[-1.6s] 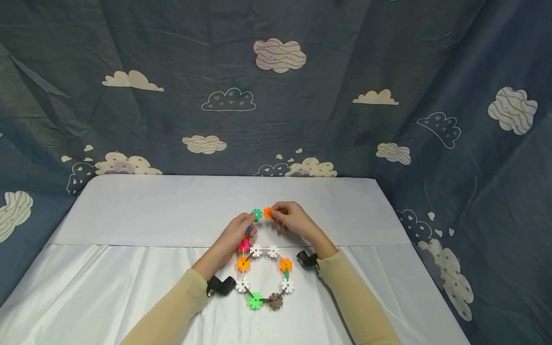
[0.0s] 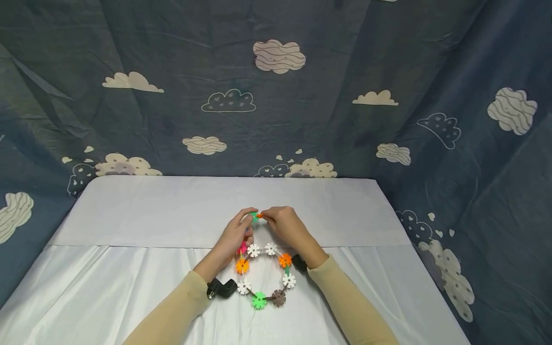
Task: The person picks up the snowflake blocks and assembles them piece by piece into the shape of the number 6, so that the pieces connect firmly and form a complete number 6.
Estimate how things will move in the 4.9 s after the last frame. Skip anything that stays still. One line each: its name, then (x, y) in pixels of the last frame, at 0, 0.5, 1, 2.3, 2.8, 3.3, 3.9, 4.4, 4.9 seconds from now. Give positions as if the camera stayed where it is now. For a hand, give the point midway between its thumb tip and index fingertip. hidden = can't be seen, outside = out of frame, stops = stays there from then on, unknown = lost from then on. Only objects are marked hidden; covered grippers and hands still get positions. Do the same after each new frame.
yellow snowflake block: hidden (281, 211) (284, 211) (268, 215) stops
right hand: (269, 215) (294, 201) (291, 213) (275, 215) (292, 208) (291, 217) (287, 212) (284, 213) (281, 215)

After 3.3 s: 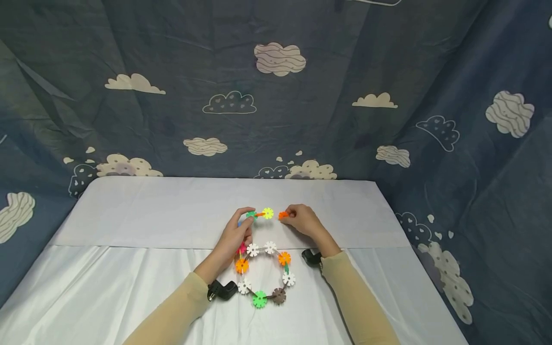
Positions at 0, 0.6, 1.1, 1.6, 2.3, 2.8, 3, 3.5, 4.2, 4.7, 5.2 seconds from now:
multicolored snowflake block assembly: (259, 250) (259, 250) (258, 250) (258, 249) (257, 248) (257, 247) (257, 248) (260, 247) (258, 226) (253, 201) (253, 203)
orange snowflake block: (260, 214) (260, 214) (260, 215) (258, 216) (257, 214) (256, 211) (257, 211) (261, 213) (254, 194) (249, 173) (248, 180)
yellow snowflake block: (267, 213) (267, 213) (267, 214) (265, 216) (265, 213) (263, 209) (264, 209) (269, 212) (262, 193) (256, 173) (254, 179)
orange snowflake block: (283, 216) (279, 211) (276, 212) (273, 215) (274, 210) (272, 208) (272, 208) (276, 212) (270, 193) (265, 173) (261, 179)
left hand: (262, 212) (261, 212) (261, 212) (260, 213) (259, 211) (258, 209) (258, 210) (260, 215) (253, 195) (248, 173) (248, 182)
right hand: (291, 218) (286, 213) (284, 214) (281, 216) (279, 212) (292, 225) (282, 245) (281, 249) (279, 229) (272, 203) (270, 201)

